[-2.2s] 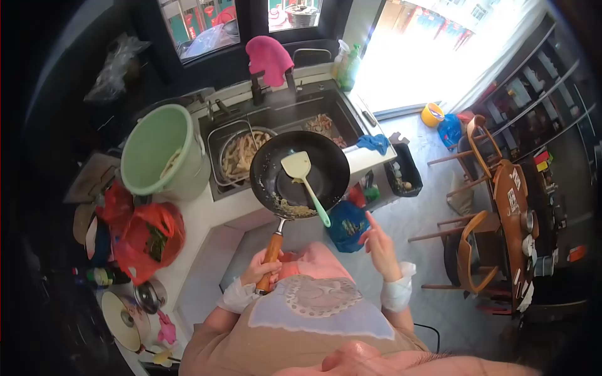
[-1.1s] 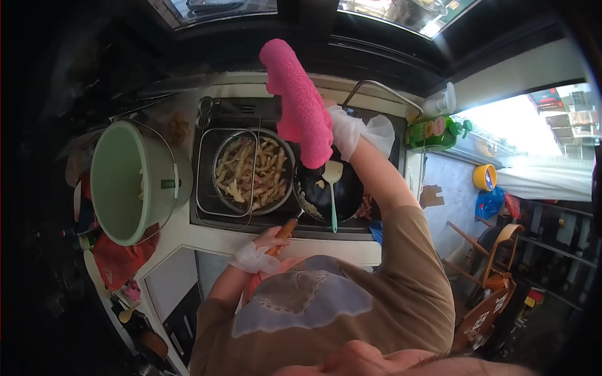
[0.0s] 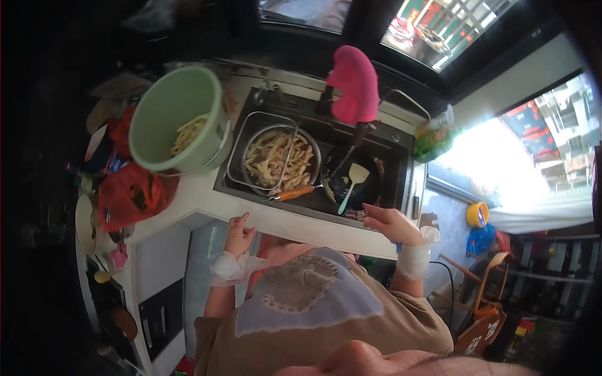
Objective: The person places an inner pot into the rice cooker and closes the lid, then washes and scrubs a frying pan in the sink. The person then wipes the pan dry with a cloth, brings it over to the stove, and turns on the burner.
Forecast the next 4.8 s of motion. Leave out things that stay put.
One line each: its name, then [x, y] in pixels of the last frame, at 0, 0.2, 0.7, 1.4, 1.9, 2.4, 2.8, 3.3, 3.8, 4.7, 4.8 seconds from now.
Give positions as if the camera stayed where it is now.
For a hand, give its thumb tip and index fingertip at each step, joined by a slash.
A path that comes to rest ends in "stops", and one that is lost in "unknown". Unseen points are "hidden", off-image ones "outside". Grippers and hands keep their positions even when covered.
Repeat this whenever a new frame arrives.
rice cooker inner pot with food: hidden hidden [119, 325] [119, 325] [119, 333] outside outside outside outside stops
left hand: [253, 231]/[247, 214] [219, 279]/[210, 269] [208, 357]/[202, 355] [162, 373]/[161, 373] [152, 374]/[152, 371] outside outside outside outside unknown
right hand: [371, 220]/[367, 205] [287, 234]/[291, 222] [164, 332]/[161, 324] [117, 328]/[116, 315] [120, 338]/[118, 330] outside outside outside outside outside outside

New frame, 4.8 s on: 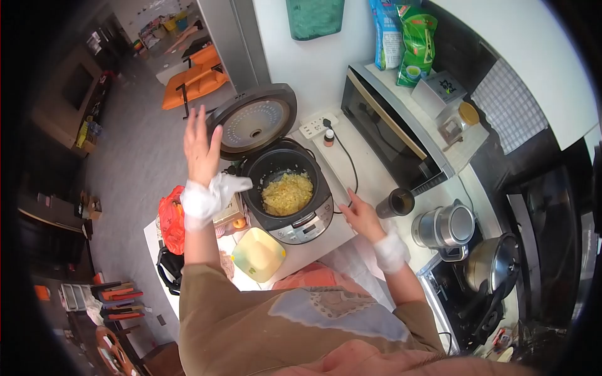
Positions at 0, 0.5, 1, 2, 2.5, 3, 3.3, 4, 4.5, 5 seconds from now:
rice cooker lid: [252, 121] [285, 184] [291, 191] stops
left hand: [219, 128]/[204, 111] [291, 233]/[283, 228] [361, 270]/[355, 258] [456, 359]/[460, 356] [467, 346]/[478, 339] [469, 346]/[474, 343] [470, 344]/[474, 341] [472, 339]/[476, 338] [471, 339]/[474, 339] [477, 346]/[477, 346]
right hand: [341, 208]/[350, 190] [427, 294]/[436, 277] [432, 372]/[442, 362] [462, 369]/[464, 367] [469, 351]/[475, 346] [472, 353]/[477, 350] [468, 353]/[473, 351] [468, 357]/[469, 355] [467, 354]/[471, 351] outside

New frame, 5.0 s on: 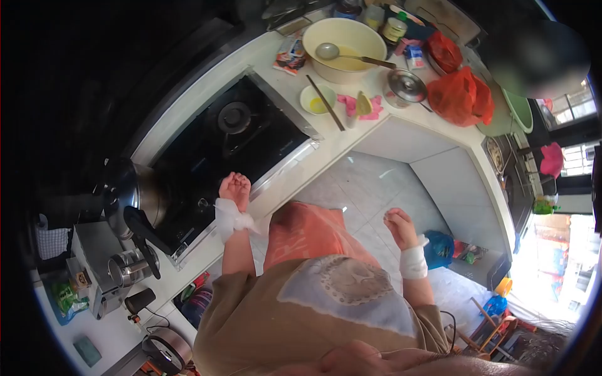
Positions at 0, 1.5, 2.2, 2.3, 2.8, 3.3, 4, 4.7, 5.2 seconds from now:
left hand: [233, 174]/[232, 174] [538, 177]/[539, 173] [533, 181]/[531, 181] [532, 179]/[531, 179] [534, 186]/[529, 186] [533, 183]/[530, 181] [535, 181]/[533, 180] [534, 182]/[533, 181] [532, 178]/[528, 177]
right hand: [391, 216]/[390, 213] [536, 256]/[536, 257] [535, 190]/[534, 188] [534, 188]/[533, 186] [528, 206]/[524, 206] [534, 187]/[532, 185] [538, 186]/[538, 184] [517, 202]/[517, 204] [523, 208]/[519, 210]

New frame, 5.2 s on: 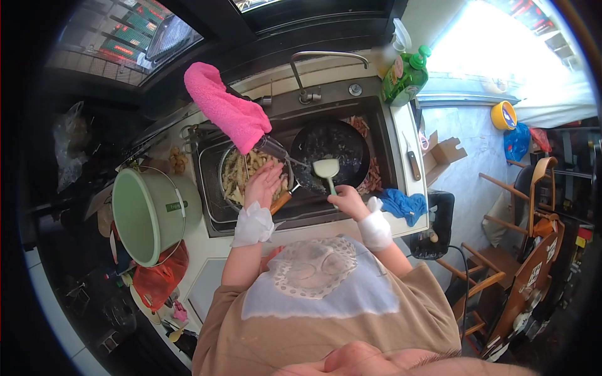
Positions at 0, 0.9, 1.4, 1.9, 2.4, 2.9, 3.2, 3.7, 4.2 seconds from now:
cream spatula with mint handle: [328, 174] [296, 155] [293, 166] [303, 160] [293, 167] [292, 175] [286, 176] [294, 164] [282, 163]
left hand: [267, 170]/[273, 162] [276, 196]/[284, 196] [272, 211]/[270, 197] [275, 211]/[275, 199] [270, 212]/[268, 200] [268, 216]/[267, 204] [264, 220]/[262, 211] [266, 218]/[262, 208] [255, 228]/[252, 218]
right hand: [330, 200]/[338, 191] [361, 184]/[358, 179] [399, 175]/[395, 170] [300, 194]/[299, 168] [301, 181]/[302, 158] [368, 198]/[372, 196] [393, 214]/[398, 205] [392, 215]/[404, 206] [397, 211]/[403, 208]

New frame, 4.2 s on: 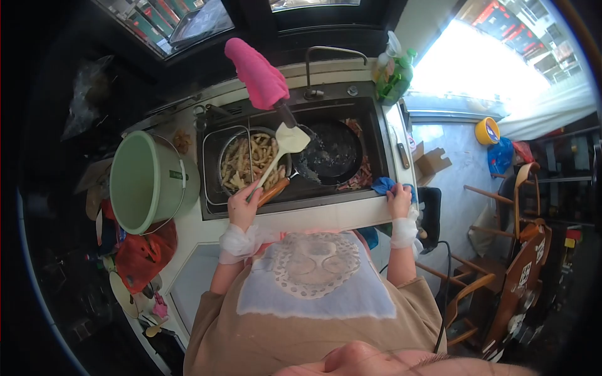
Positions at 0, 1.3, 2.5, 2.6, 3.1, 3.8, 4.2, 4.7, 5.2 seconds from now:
cream spatula with mint handle: [285, 148] [231, 207] [180, 281] [178, 279] [197, 262] [295, 161] [297, 141] [308, 134] [304, 140]
steel wool scrubber: hidden hidden [138, 192] [142, 190] [110, 255] [303, 145] [302, 122] [315, 123] [318, 131]
left hand: [260, 191]/[258, 182] [227, 250]/[221, 241] [182, 286]/[179, 279] [180, 288]/[177, 281] [192, 276]/[193, 271] [275, 187]/[277, 190] [281, 166]/[280, 164] [288, 158]/[286, 155] [285, 167]/[284, 163]
right hand: [390, 193]/[395, 190] [354, 201]/[362, 187] [144, 216]/[145, 212] [147, 213]/[150, 208] [126, 274]/[127, 268] [299, 165]/[305, 153] [301, 135]/[301, 127] [314, 131]/[310, 125] [314, 144]/[311, 136]

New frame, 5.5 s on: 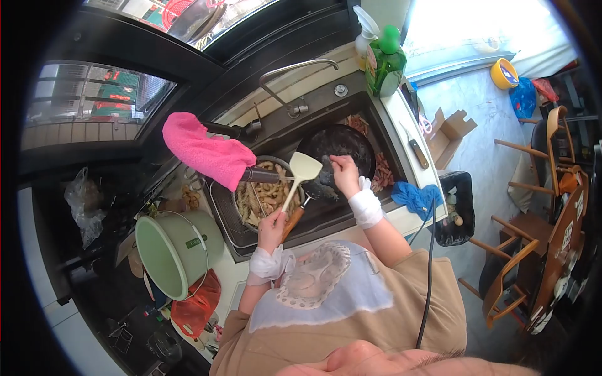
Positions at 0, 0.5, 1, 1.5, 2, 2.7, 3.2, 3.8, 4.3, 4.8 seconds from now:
cream spatula with mint handle: [301, 174] [302, 174] [311, 173] [301, 185] [268, 238] [227, 288] [219, 275] [219, 268] hidden hidden
steel wool scrubber: [326, 162] [344, 150] [301, 170] [350, 154] [335, 175] [309, 203] [322, 183] [337, 186] [340, 131] [319, 190]
left hand: [284, 214]/[284, 208] [282, 213]/[296, 212] [289, 215]/[306, 214] [291, 223]/[295, 218] [269, 268]/[271, 262] [248, 307]/[244, 304] [256, 273]/[244, 273] [286, 236]/[274, 228] [288, 232]/[281, 222] [287, 230]/[281, 221]
right hand: [333, 164]/[331, 159] [350, 160]/[351, 149] [310, 185]/[305, 176] [355, 164]/[356, 153] [345, 184]/[343, 173] [318, 210]/[316, 198] [328, 191]/[329, 176] [339, 192]/[342, 190] [332, 148]/[339, 133] [334, 197]/[329, 197]

